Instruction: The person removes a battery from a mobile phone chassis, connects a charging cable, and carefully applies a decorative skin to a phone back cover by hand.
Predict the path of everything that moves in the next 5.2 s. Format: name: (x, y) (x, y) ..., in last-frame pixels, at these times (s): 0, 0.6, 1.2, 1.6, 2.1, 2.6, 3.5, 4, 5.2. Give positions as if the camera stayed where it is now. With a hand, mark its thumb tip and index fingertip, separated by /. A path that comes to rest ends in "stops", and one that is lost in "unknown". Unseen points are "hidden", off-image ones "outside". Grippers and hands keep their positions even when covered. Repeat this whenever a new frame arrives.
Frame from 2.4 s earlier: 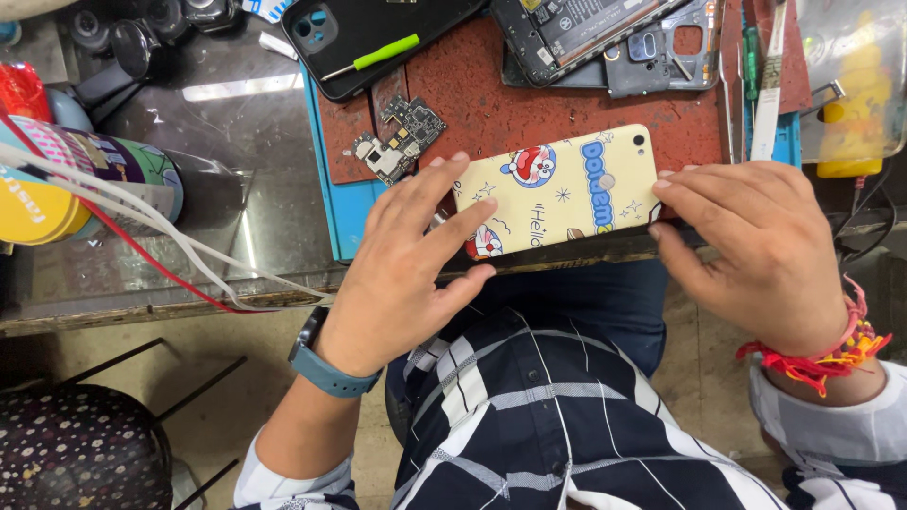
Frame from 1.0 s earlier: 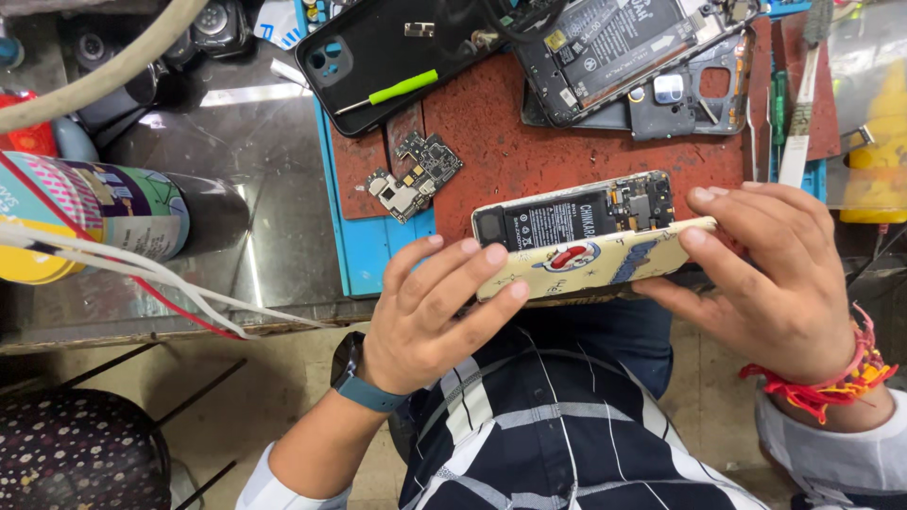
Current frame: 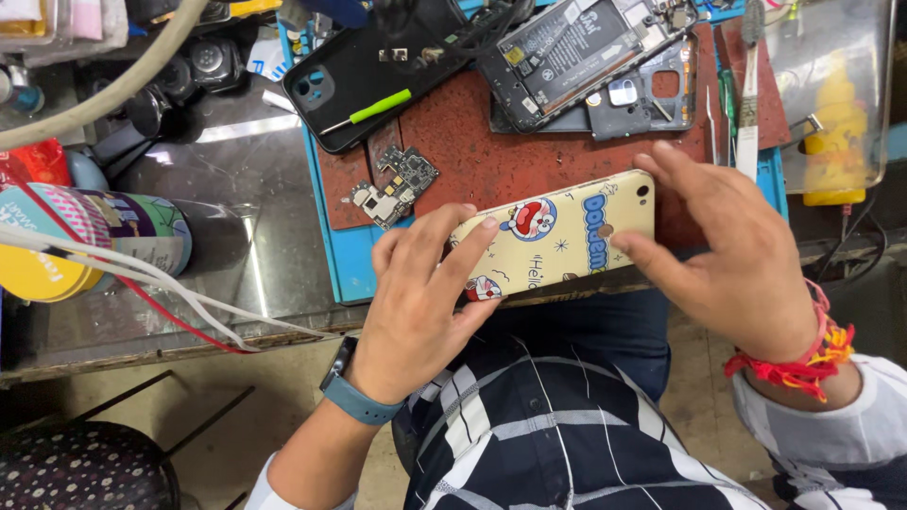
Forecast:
cream Doraemon phone back cover: (558, 235) (567, 258) (612, 366) (581, 369) (575, 382) (574, 381) (589, 389) (577, 385) (568, 352)
white smartphone body with black screen: (558, 238) (567, 253) (609, 357) (583, 358) (577, 368) (576, 367) (594, 378) (585, 373) (569, 346)
left hand: (492, 305)/(492, 226) (498, 294)/(473, 229) (571, 415)/(576, 361) (564, 391)/(570, 361) (555, 364)/(563, 338) (544, 367)/(550, 343) (577, 392)/(577, 366) (550, 377)/(554, 356) (520, 368)/(515, 335)
right hand: (620, 244)/(658, 148) (640, 255)/(657, 192) (663, 362)/(655, 312) (618, 362)/(602, 335) (607, 369)/(598, 347) (617, 360)/(599, 337) (603, 391)/(590, 369) (595, 388)/(583, 357) (615, 365)/(610, 327)

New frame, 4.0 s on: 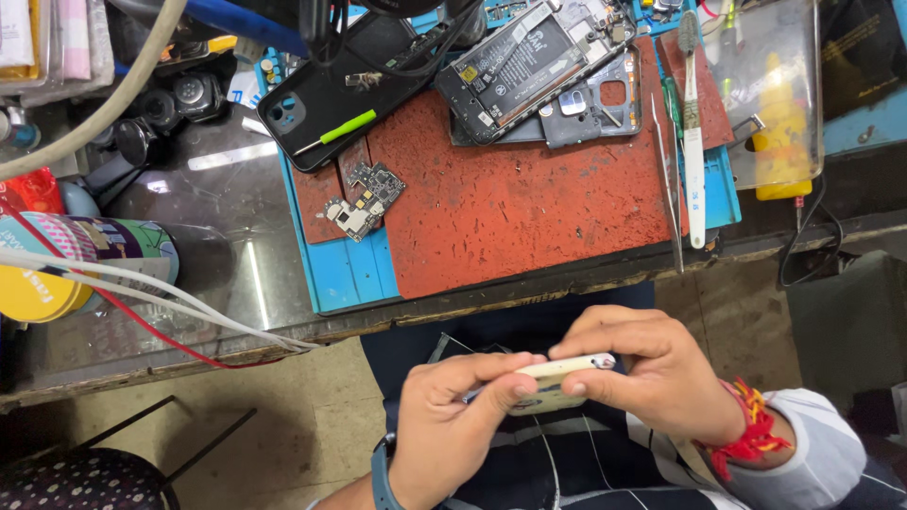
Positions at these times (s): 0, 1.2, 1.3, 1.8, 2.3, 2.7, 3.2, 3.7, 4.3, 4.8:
cream Doraemon phone back cover: (553, 387) (539, 354) (543, 342) (544, 285) (551, 279) (569, 272) (572, 268) (568, 273) (550, 289) (536, 295)
white smartphone body with black screen: (558, 374) (539, 348) (542, 321) (540, 258) (545, 253) (565, 248) (568, 243) (563, 245) (544, 258) (534, 262)
left hand: (524, 380)/(530, 360) (493, 372)/(486, 340) (502, 361)/(490, 325) (531, 299)/(518, 274) (537, 288)/(523, 268) (546, 285)/(546, 254) (549, 278)/(551, 252) (552, 283)/(551, 261) (530, 303)/(504, 253) (516, 313)/(506, 282)
right hand: (572, 389)/(559, 360) (586, 365)/(578, 328) (593, 348)/(589, 306) (564, 295)/(569, 260) (562, 290)/(569, 259) (610, 284)/(609, 228) (635, 277)/(633, 238) (586, 281)/(594, 250) (587, 291)/(596, 259) (565, 301)/(573, 265)

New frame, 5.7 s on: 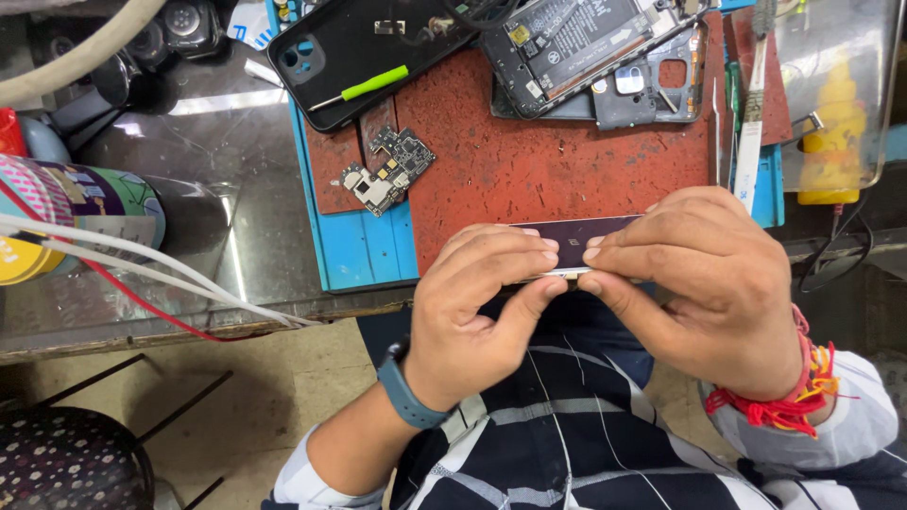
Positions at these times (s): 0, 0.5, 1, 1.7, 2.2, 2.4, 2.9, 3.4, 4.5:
cream Doraemon phone back cover: (572, 275) (566, 276) (576, 280) (584, 284) (596, 201) (602, 234) (578, 255) (585, 255) (617, 233)
white smartphone body with black screen: (572, 242) (570, 243) (576, 246) (581, 252) (597, 247) (601, 254) (578, 266) (585, 266) (621, 247)
left hand: (560, 286)/(548, 264) (509, 289)/(524, 256) (504, 289)/(513, 238) (472, 259)/(504, 236) (512, 264)/(526, 236) (514, 276)/(528, 239) (552, 290)/(552, 244) (564, 288)/(560, 266) (611, 255)/(602, 234)
right hand: (587, 281)/(601, 261) (587, 281)/(602, 259) (589, 286)/(604, 254) (604, 288)/(606, 262) (602, 313)/(594, 300) (625, 276)/(674, 235) (603, 262)/(622, 244) (602, 267)/(620, 247) (632, 236)/(646, 217)

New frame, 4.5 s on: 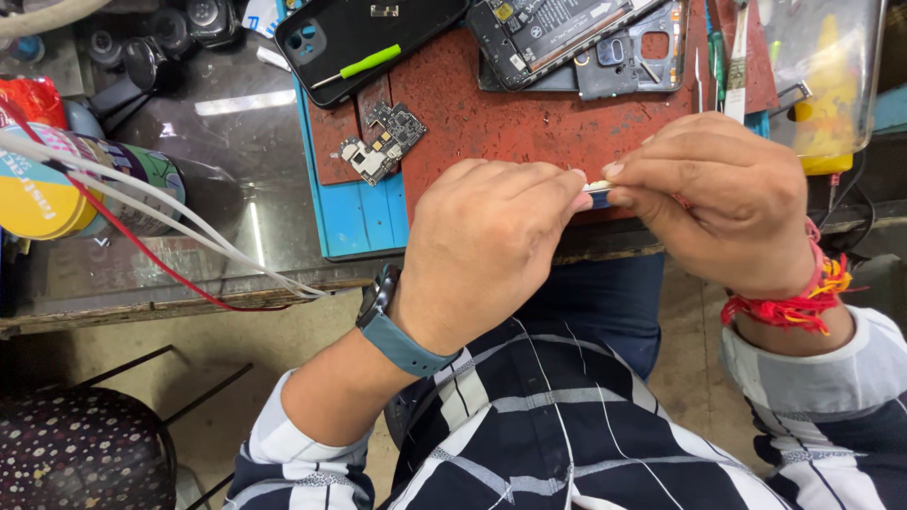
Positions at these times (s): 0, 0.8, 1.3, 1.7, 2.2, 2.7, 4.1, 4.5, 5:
cream Doraemon phone back cover: (592, 187) (643, 181) (635, 222) (593, 216) (573, 203) (581, 195) (562, 185) (564, 186) (579, 188)
white smartphone body with black screen: (597, 200) (641, 193) (634, 234) (592, 231) (575, 214) (580, 203) (559, 204) (560, 205) (577, 206)
left hand: (584, 205)/(576, 186) (622, 202)/(635, 169) (627, 253)/(636, 198) (606, 276)/(610, 243) (612, 298)/(607, 253) (640, 294)/(643, 262) (530, 215)/(535, 190) (519, 215)/(524, 184) (521, 216)/(523, 187)
right hand: (609, 193)/(620, 172) (651, 190)/(676, 154) (651, 233)/(687, 181) (627, 265)/(650, 214) (628, 261)/(654, 215) (633, 262)/(649, 238) (609, 215)/(571, 198) (607, 207)/(577, 195) (711, 53)/(708, 33)

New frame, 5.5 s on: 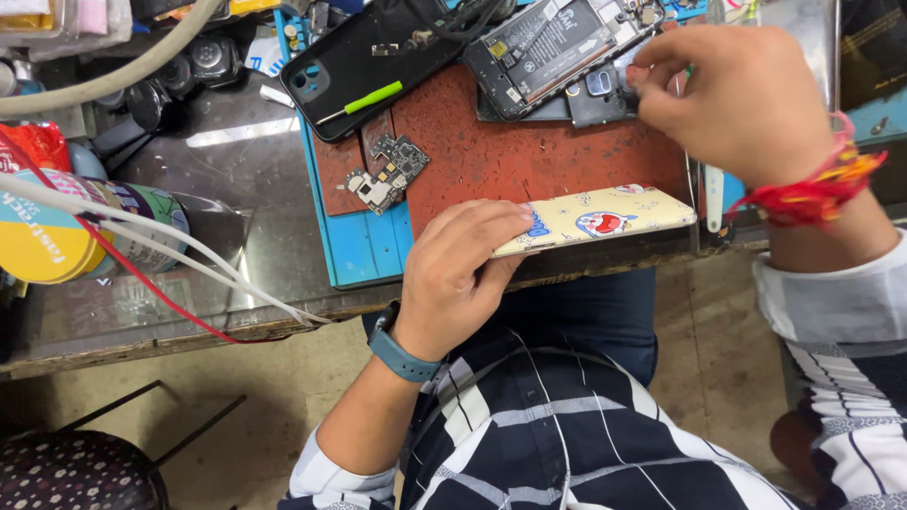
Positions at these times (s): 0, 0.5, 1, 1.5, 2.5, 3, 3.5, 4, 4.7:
cream Doraemon phone back cover: (574, 220) (572, 214) (547, 207) (529, 211) (532, 211) (539, 207) stops
white smartphone body with black screen: (574, 238) (572, 228) (548, 217) (530, 219) (532, 218) (540, 215) (549, 217) (549, 215) (544, 221)
small silver side-button strip: (668, 131) (694, 159) (557, 218) (533, 216) (540, 211) (537, 209) (549, 215) (546, 210) hidden
left hand: (523, 249)/(525, 222) (529, 242)/(523, 217) (542, 230)/(528, 197) (530, 231)/(521, 200) (526, 231)/(517, 186) (529, 229)/(524, 204) (534, 230)/(536, 207) (536, 229)/(534, 204) (533, 241)/(531, 204)
right hand: (642, 84)/(640, 66) (719, 156)/(720, 139) (593, 222)/(586, 212) (574, 217)/(558, 209) (569, 209)/(561, 204) (571, 217)/(560, 207) (562, 218)/(556, 199) (565, 221)/(565, 203) (573, 231)/(566, 210)

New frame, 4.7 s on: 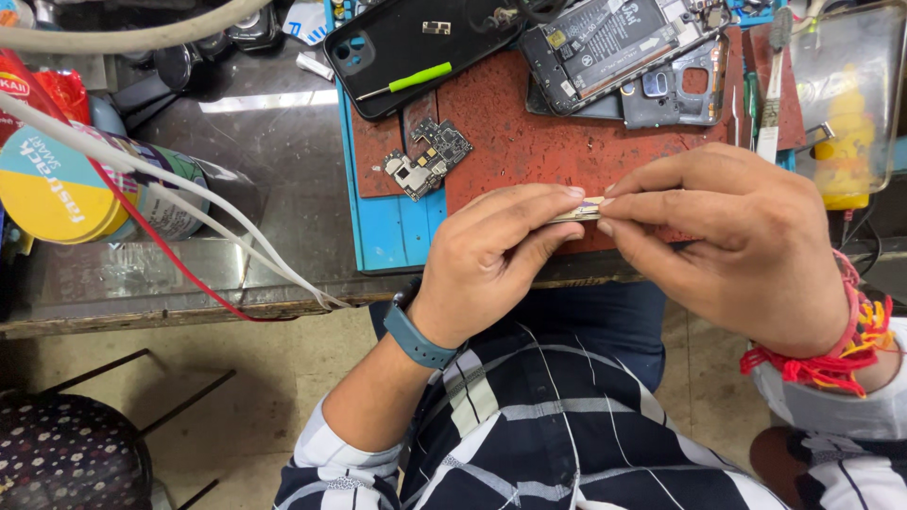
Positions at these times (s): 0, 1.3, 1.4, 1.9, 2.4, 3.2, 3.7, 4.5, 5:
cream Doraemon phone back cover: (587, 205) (599, 199) (598, 197) (591, 199) (596, 200) (628, 217) (647, 227) (635, 453) (640, 460)
white smartphone body with black screen: (587, 217) (599, 207) (598, 206) (591, 208) (598, 212) (617, 243) (628, 262) (589, 463) (591, 466)
left hand: (571, 236)/(574, 198) (584, 224)/(588, 197) (582, 223)/(586, 195) (579, 227)/(584, 200) (581, 232)/(592, 203) (577, 218)/(589, 188) (577, 219)/(586, 203) (611, 391)/(608, 386) (619, 403)/(611, 398)
right hand: (617, 229)/(613, 207) (628, 219)/(614, 196) (626, 219)/(608, 194) (627, 228)/(604, 203) (624, 221)/(618, 199) (629, 238)/(615, 187) (665, 283)/(652, 226) (678, 473)/(723, 467) (695, 476)/(746, 462)

